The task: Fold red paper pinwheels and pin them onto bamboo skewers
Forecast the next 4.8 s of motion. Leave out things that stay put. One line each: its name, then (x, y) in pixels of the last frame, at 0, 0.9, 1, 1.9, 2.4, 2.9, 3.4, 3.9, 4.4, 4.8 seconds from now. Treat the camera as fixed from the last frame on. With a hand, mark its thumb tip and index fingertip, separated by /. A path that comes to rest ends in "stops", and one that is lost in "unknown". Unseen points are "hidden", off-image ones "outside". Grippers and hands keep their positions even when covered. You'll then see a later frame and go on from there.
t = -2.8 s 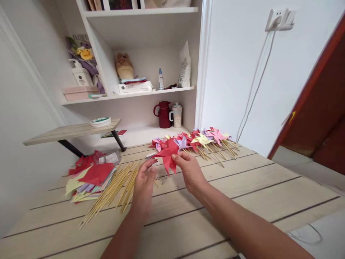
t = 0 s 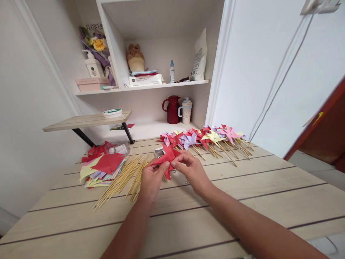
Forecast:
red paper pinwheel: (168, 159) (169, 159) (170, 160) (177, 156) (174, 161) (165, 157) (164, 156) (168, 157) stops
left hand: (169, 162)/(169, 158) (166, 163)/(166, 162) (166, 163)/(167, 164) (168, 159)/(156, 148) (171, 164)/(171, 164) (165, 160)/(165, 161) (165, 160)/(165, 161) (169, 162)/(167, 163) stops
right hand: (172, 162)/(174, 166) (175, 163)/(173, 146) (173, 166)/(168, 151) (177, 159)/(175, 157) (174, 164)/(175, 166) (178, 157)/(178, 151) (170, 166)/(173, 166) (171, 164)/(175, 167) (172, 162)/(175, 160) (172, 165)/(171, 161)

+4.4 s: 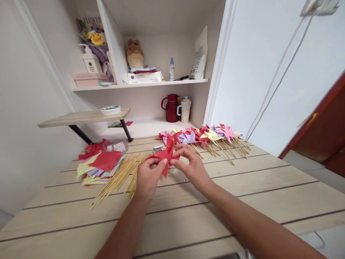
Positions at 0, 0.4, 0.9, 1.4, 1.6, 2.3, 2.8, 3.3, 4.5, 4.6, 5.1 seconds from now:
red paper pinwheel: (167, 155) (169, 156) (170, 155) (171, 156) (171, 156) (174, 163) (173, 165) (171, 159) (170, 159) (169, 159) (167, 159)
left hand: (167, 159)/(166, 161) (168, 160)/(167, 162) (170, 160)/(169, 163) (171, 160)/(169, 160) (169, 160)/(162, 152) (171, 168)/(172, 163) (169, 165)/(173, 166) (170, 162)/(168, 162) (166, 161)/(165, 164) (167, 161)/(165, 164) (163, 161)/(162, 165)
right hand: (171, 160)/(174, 158) (171, 162)/(170, 159) (172, 162)/(173, 162) (172, 163)/(172, 162) (174, 161)/(176, 162) (179, 165)/(178, 166) (178, 167)/(177, 168) (193, 143)/(192, 142) (205, 169)/(201, 170) (198, 174)/(193, 176) (188, 177)/(186, 181)

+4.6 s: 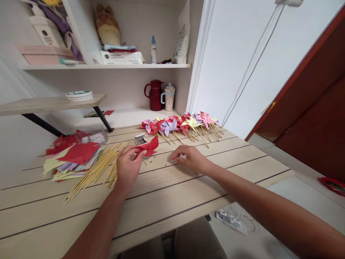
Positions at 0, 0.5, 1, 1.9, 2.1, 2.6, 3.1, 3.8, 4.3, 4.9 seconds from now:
red paper pinwheel: (148, 147) (146, 147) (145, 147) (140, 145) stops
left hand: (145, 150)/(144, 153) (142, 150)/(141, 154) (141, 150)/(140, 153) (136, 148)/(135, 151) stops
right hand: (176, 159)/(172, 161) (168, 163)/(166, 166) (164, 159)/(164, 162) (182, 151)/(177, 146) (176, 150)/(172, 147) (168, 161)/(165, 163) (166, 159)/(163, 159) (166, 157)/(167, 159) (178, 148)/(175, 147) (173, 152)/(173, 154)

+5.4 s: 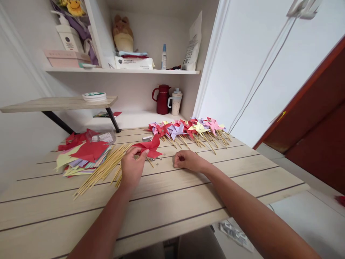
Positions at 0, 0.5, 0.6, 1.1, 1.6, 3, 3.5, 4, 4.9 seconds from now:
right hand: (176, 167)/(177, 167) (177, 160)/(176, 163) (177, 159)/(175, 162) (181, 161)/(180, 161) (180, 159)/(176, 160) (181, 159)/(176, 161) (180, 160)/(177, 157) (178, 159)/(179, 163) (173, 166)/(176, 164)

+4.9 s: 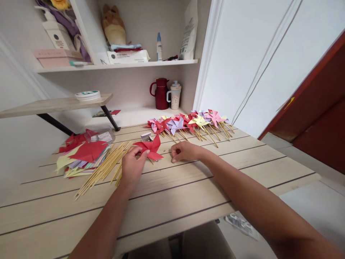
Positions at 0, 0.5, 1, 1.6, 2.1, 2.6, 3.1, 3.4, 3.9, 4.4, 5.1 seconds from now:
red paper pinwheel: (151, 148) (151, 148) (150, 147) (155, 152) (154, 150) (123, 145) (124, 146) (136, 146) (139, 146) (148, 147) (162, 153)
small metal pin: hidden hidden hidden hidden (174, 150) (166, 155) (165, 147) (172, 144) (175, 152) (171, 138) hidden
left hand: (148, 150)/(146, 154) (147, 150)/(146, 153) (146, 149)/(145, 153) (152, 154)/(150, 159) (150, 152)/(149, 156) (125, 146)/(123, 151) (127, 146)/(125, 153) (137, 147)/(135, 151) (140, 147)/(137, 153) (148, 148)/(145, 153) (160, 155)/(158, 157)
right hand: (174, 163)/(176, 160) (173, 157)/(173, 160) (178, 159)/(176, 160) (174, 160)/(172, 160) (175, 151)/(175, 154) (165, 162)/(168, 162) (163, 148)/(168, 151) (171, 146)/(175, 149) (177, 155)/(177, 157) (173, 140)/(171, 140) (161, 153)/(161, 153)

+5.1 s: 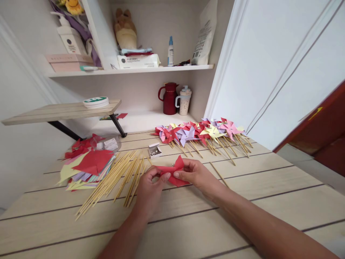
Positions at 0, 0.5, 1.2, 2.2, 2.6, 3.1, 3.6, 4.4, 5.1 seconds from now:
red paper pinwheel: (174, 172) (174, 168) (173, 170) (151, 160) stops
left hand: (170, 173)/(168, 175) (172, 174)/(169, 172) (171, 173)/(170, 174) (152, 162)/(148, 166) (152, 163)/(148, 168) stops
right hand: (173, 175)/(172, 172) (174, 167)/(176, 168) (172, 172)/(173, 171) (195, 172)/(189, 167) (193, 171)/(189, 173) (195, 185)/(194, 185) (190, 181)/(189, 183) (185, 184)/(191, 190) (192, 188)/(189, 190)

